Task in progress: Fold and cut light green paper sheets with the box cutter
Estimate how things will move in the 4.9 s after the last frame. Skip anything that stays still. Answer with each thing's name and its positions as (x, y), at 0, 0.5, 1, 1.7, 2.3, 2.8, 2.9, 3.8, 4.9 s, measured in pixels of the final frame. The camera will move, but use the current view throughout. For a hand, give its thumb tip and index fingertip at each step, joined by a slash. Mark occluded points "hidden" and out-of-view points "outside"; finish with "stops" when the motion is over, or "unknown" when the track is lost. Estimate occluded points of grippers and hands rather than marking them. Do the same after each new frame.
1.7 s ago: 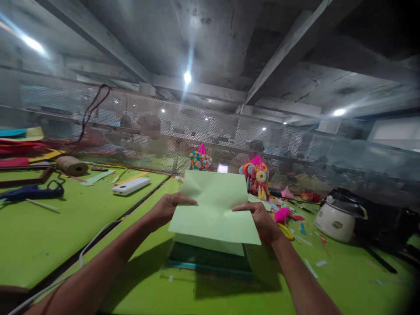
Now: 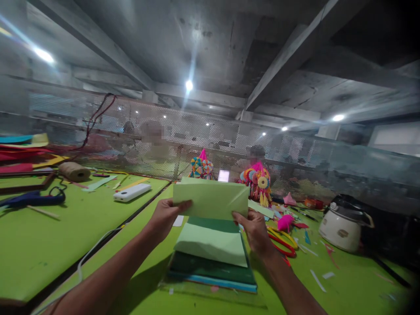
light green paper sheet: (211, 199) (215, 202) (212, 210) (212, 211) (212, 212) (212, 212) (212, 213) (215, 218) (213, 222)
right hand: (234, 214)/(235, 220) (238, 212)/(235, 209) (234, 214)/(232, 210) (234, 213)/(234, 205) (236, 213)/(245, 192) (234, 215)/(237, 200) (234, 215)/(236, 201) (239, 209)/(241, 211) (238, 210)/(238, 211)

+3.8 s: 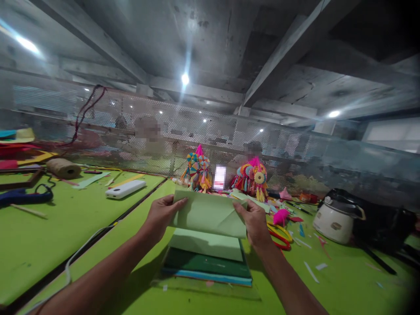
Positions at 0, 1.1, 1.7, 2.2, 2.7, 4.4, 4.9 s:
light green paper sheet: (209, 214) (208, 218) (206, 220) (207, 221) (207, 222) (207, 233) (210, 236)
right hand: (234, 204)/(236, 206) (233, 205)/(233, 206) (232, 206)/(233, 207) (231, 206)/(232, 209) (231, 206)/(231, 209) (230, 220)/(237, 229) (230, 223)/(231, 226)

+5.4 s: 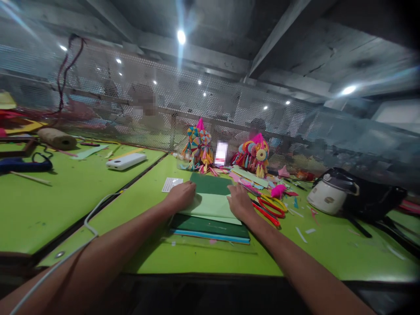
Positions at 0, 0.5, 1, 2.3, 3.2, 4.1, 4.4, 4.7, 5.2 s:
light green paper sheet: (210, 206) (208, 204) (207, 203) (209, 206) (209, 206) (209, 206) (215, 205) (221, 205) (221, 205)
red and black box cutter: (264, 215) (264, 215) (264, 215) (264, 215) (264, 215) (264, 215) (264, 215) (255, 200) (258, 204)
left hand: (192, 193)/(193, 195) (210, 208)/(213, 211) (212, 239)/(213, 230) (203, 233)/(199, 236) (189, 228)/(182, 227) (186, 212)/(185, 206) unknown
right hand: (230, 196)/(228, 190) (227, 195)/(222, 196) (225, 197)/(222, 198) (222, 235)/(223, 216) (241, 226)/(242, 216) (227, 238)/(224, 219) (227, 238)/(224, 220) (256, 206)/(252, 206) (261, 207)/(261, 208)

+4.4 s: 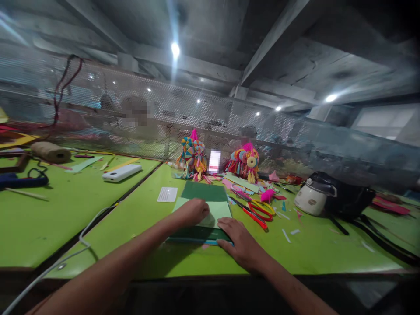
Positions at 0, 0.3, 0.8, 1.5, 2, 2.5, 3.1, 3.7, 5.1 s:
red and black box cutter: (253, 216) (244, 207) (248, 210) (251, 209) (250, 207) (250, 209) (253, 211) (251, 215) (252, 227)
right hand: (218, 243)/(215, 226) (245, 211)/(241, 211) (251, 212)/(251, 213) (254, 215)/(253, 209) (252, 213)/(250, 207) (251, 215)/(250, 208) (257, 218)/(253, 209) (256, 222)/(253, 215) (258, 232)/(256, 228)

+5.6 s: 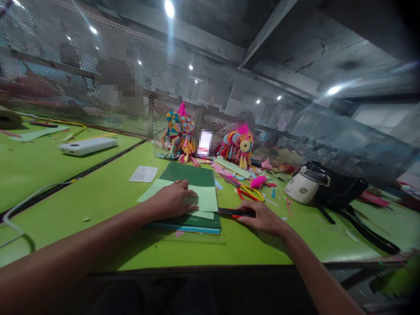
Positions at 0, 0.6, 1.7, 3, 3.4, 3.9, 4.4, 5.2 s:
light green paper sheet: (196, 197) (195, 196) hidden (192, 198) (187, 196) (187, 197) (188, 194) (191, 194)
red and black box cutter: (236, 213) (231, 212) (223, 216) (218, 214) (218, 214) (219, 213) (221, 209) (221, 208)
right hand: (239, 220)/(238, 216) (234, 220)/(232, 216) (226, 224)/(225, 220) (221, 223)/(220, 218) (221, 222)/(219, 218) (221, 221)/(219, 216) (224, 217)/(221, 212) (223, 214)/(220, 208)

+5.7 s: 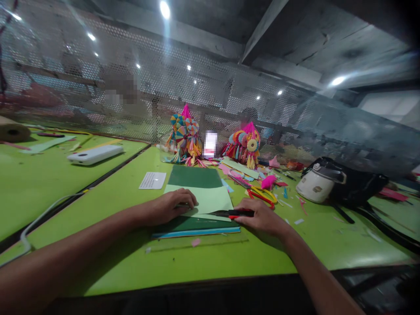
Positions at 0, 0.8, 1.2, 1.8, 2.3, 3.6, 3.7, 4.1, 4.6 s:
light green paper sheet: (203, 199) (202, 200) (201, 200) (200, 200) (196, 201) (192, 201) stops
red and black box cutter: (234, 214) (232, 217) (227, 217) (219, 215) (219, 217) (205, 218) (205, 219) (198, 219) (191, 230)
left hand: (191, 208)/(194, 211) (192, 209)/(194, 213) (190, 208)/(194, 212) (184, 206)/(194, 210) (182, 207)/(185, 208) (174, 207)/(182, 209) stops
right hand: (237, 220)/(233, 215) (234, 223)/(229, 218) (230, 223)/(225, 217) (220, 221)/(216, 216) (221, 222)/(216, 217) (208, 224)/(205, 218) (207, 224)/(204, 218) (199, 224)/(197, 221) (194, 237)/(190, 231)

